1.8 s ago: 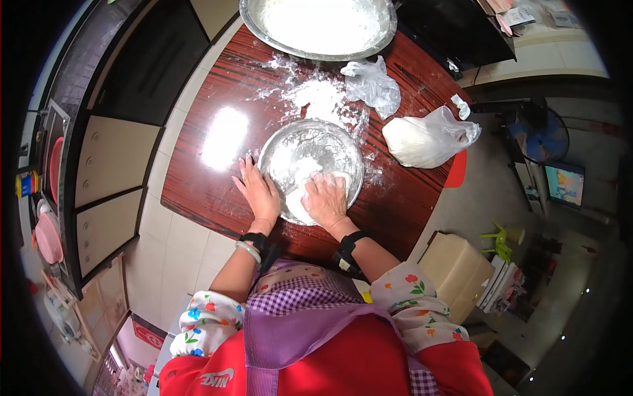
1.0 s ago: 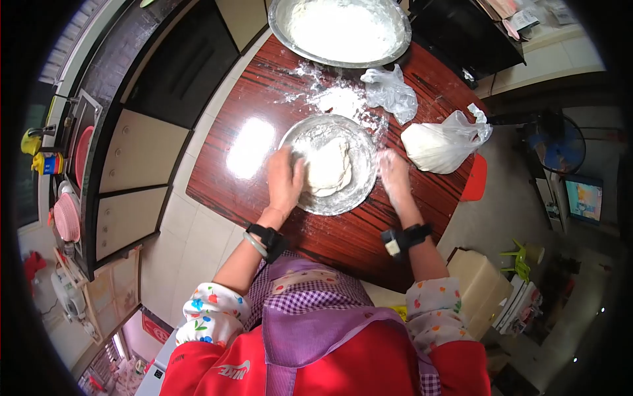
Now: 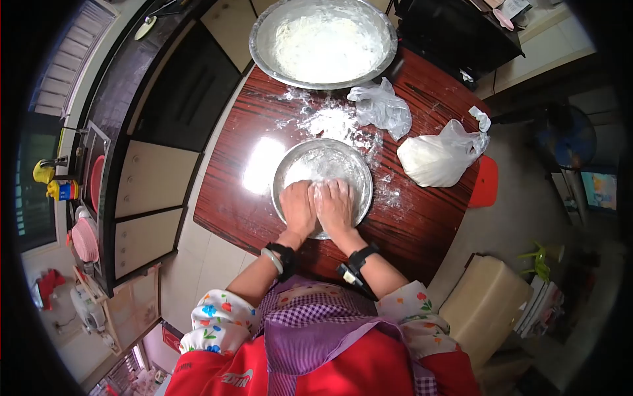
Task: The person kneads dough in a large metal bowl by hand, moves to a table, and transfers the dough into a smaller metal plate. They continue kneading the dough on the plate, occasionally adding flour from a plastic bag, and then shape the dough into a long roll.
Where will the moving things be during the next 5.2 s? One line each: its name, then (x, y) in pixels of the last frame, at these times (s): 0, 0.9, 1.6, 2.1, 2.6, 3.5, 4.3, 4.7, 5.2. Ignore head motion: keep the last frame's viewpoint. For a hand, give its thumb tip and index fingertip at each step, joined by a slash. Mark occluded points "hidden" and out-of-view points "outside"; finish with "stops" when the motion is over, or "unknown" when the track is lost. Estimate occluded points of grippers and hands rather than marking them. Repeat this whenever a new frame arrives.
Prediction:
white dough lump: (316, 198) (323, 220) (319, 216) (315, 221) (316, 229) (311, 231) (327, 231) stops
small round metal plate: (321, 188) (321, 188) (321, 188) (321, 188) (321, 188) (321, 188) (321, 188) (321, 188) (321, 219)
left hand: (314, 189)/(310, 183) (320, 199)/(316, 199) (311, 183)/(310, 184) (311, 223)/(306, 212) (312, 212)/(304, 196) (304, 199)/(306, 199) (324, 225)/(320, 209) (322, 219)/(321, 209) (305, 226)/(302, 232)
right hand: (316, 191)/(322, 186) (322, 201)/(327, 201) (331, 184)/(329, 182) (326, 218)/(325, 204) (322, 206)/(327, 193) (309, 214)/(315, 209) (328, 221)/(330, 206) (330, 212)/(332, 203) (315, 246)/(320, 224)

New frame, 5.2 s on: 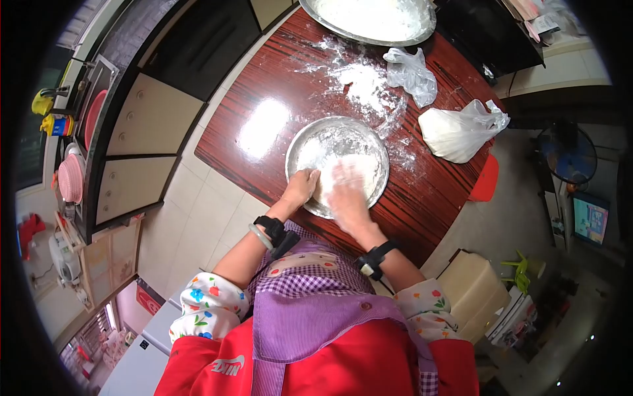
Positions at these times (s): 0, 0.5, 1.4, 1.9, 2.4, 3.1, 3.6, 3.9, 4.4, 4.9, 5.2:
white dough lump: (346, 179) (343, 184) (344, 174) (343, 178) (338, 179) (343, 171) (334, 179) (344, 200) (343, 179) (347, 183) (350, 194)
small round metal plate: (337, 167) (342, 172) (342, 172) (342, 172) (342, 172) (342, 172) (342, 172) (342, 172) (342, 172) (343, 176) (341, 182)
left hand: (320, 172)/(312, 181) (344, 185)/(320, 177) (335, 163)/(332, 158) (337, 157)/(338, 157) (330, 163)/(326, 163) (345, 149)/(344, 144) (325, 146)/(325, 142) (345, 186)/(342, 173) (344, 156)/(343, 147) (337, 192)/(325, 165) (349, 206)/(333, 190)
right hand: (327, 194)/(336, 172) (349, 161)/(352, 149) (341, 162)/(356, 140) (390, 137)/(372, 139) (344, 174)/(349, 159) (347, 147)/(351, 147) (338, 149)/(339, 158) (340, 191)/(345, 193) (341, 159)/(345, 157) (386, 162)/(386, 157) (382, 190)/(380, 197)

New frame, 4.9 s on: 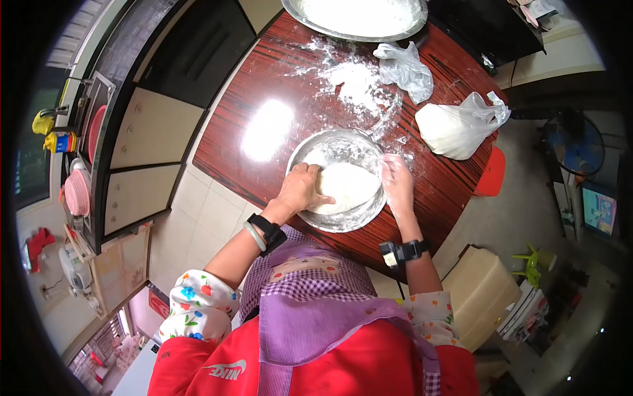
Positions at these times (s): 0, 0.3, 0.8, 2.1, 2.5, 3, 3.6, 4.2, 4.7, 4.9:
white dough lump: (342, 187) (346, 198) (289, 155) (290, 166) (295, 157) (306, 162) (270, 162) (357, 162) (340, 166) (341, 173)
small round metal plate: (337, 180) (337, 186) (370, 162) (376, 94) (359, 87) (374, 91) (343, 167) (327, 168) stops
left hand: (333, 197)/(319, 170) (345, 210)/(329, 195) (257, 152)/(276, 140) (272, 160)/(291, 151) (280, 160)/(293, 149) (301, 165)/(306, 152) (263, 166)/(296, 152) (337, 164)/(338, 157) (331, 141)/(346, 140) (341, 150)/(355, 151)
right hand: (381, 163)/(382, 158) (379, 192)/(379, 199) (407, 195)/(404, 188) (448, 118)/(442, 86) (427, 100)/(408, 70) (431, 109)/(438, 82) (373, 197)/(371, 193) (372, 159)/(362, 147) (355, 175)/(358, 148) (342, 152)/(346, 129)

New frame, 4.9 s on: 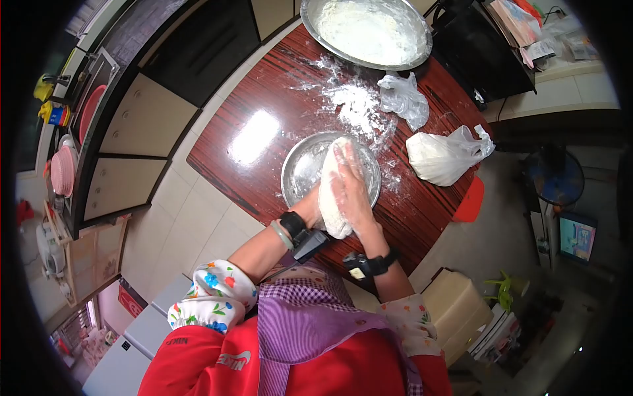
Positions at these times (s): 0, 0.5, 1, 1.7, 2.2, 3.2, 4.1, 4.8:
white dough lump: (336, 188) (343, 176) (348, 179) (324, 175) (322, 192) (319, 195) (323, 201) (337, 193)
left hand: (337, 167)/(349, 170) (340, 158)/(338, 151) (343, 155)/(345, 152) (331, 204)/(314, 164) (327, 206)/(313, 170) (326, 206)/(313, 177) (317, 216)/(309, 179) (325, 210)/(305, 176)
right hand: (340, 169)/(347, 148) (346, 176)/(356, 162) (361, 172)/(363, 164) (332, 153)/(336, 141) (315, 190)/(325, 195) (318, 178)/(328, 176) (317, 191)/(323, 192) (313, 171)/(318, 164)

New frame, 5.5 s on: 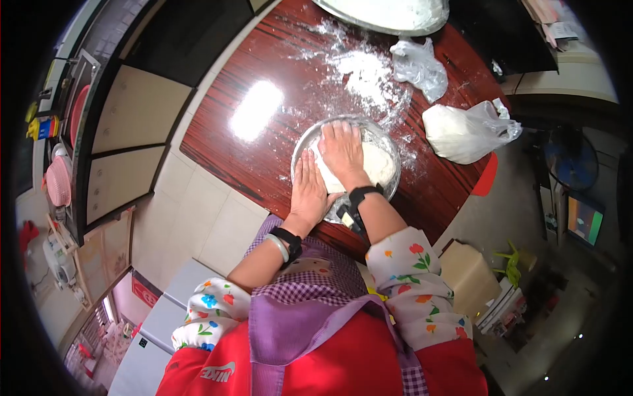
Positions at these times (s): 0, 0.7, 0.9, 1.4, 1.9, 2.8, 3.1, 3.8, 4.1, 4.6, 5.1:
white dough lump: (352, 167) (354, 173) (356, 169) (357, 173) (354, 173) (345, 197) (346, 181) (352, 197) (346, 167) (358, 194) (345, 159)
small round metal plate: (346, 169) (346, 169) (346, 169) (344, 168) (344, 164) (348, 171) (347, 168) (350, 164) (351, 162) (351, 161) (347, 154)
left hand: (339, 193)/(313, 158) (331, 193)/(312, 164) (324, 195)/(310, 170) (299, 149)/(294, 124) (301, 147)/(300, 126) (317, 137)/(318, 119) (315, 137)/(316, 121) unknown
right hand: (323, 142)/(327, 136) (318, 147)/(325, 145) (317, 142)/(323, 136) (312, 157)/(318, 135) (309, 179)/(313, 172) (336, 189)/(349, 189) (337, 159)/(345, 160) (340, 187)/(346, 188) (327, 133)/(333, 127) (340, 196)/(348, 196) (335, 119)/(337, 119)

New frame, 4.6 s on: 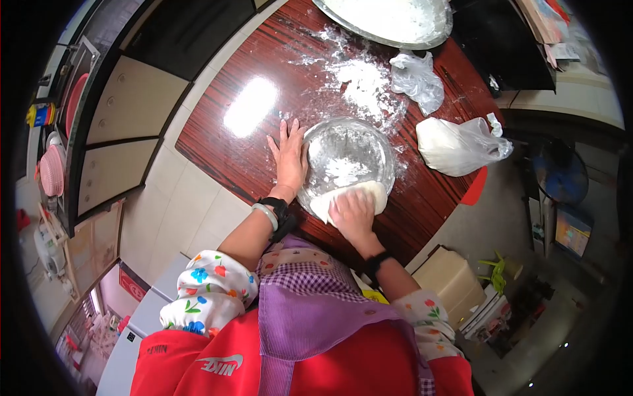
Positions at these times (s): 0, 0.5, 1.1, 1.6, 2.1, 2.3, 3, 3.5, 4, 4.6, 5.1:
white dough lump: (349, 201) (338, 167) (338, 182) (340, 161) (357, 191) (352, 191) (358, 189) (338, 151) (347, 165) (341, 180) (341, 164)
small round metal plate: (344, 169) (340, 162) (342, 170) (344, 161) (344, 163) (346, 161) (345, 159) (344, 149) (344, 165) stops
left hand: (304, 145)/(303, 129) (295, 161)/(282, 142) (312, 136)/(307, 132) (306, 137)/(301, 137) (305, 136)/(299, 137) (305, 136)/(300, 136) (304, 136)/(298, 136) (300, 139)/(294, 141) (307, 148)/(295, 139) (313, 132)/(313, 120) (313, 131)/(312, 120)
right hand: (331, 202)/(339, 203) (331, 128)/(333, 127) (335, 160)/(344, 159) (331, 127)/(337, 128) (322, 193)/(333, 189) (334, 176)/(342, 178) (332, 195)/(341, 192) (316, 119)/(320, 117) (349, 130)/(354, 123) (322, 178)/(329, 180) (325, 141)/(332, 135)

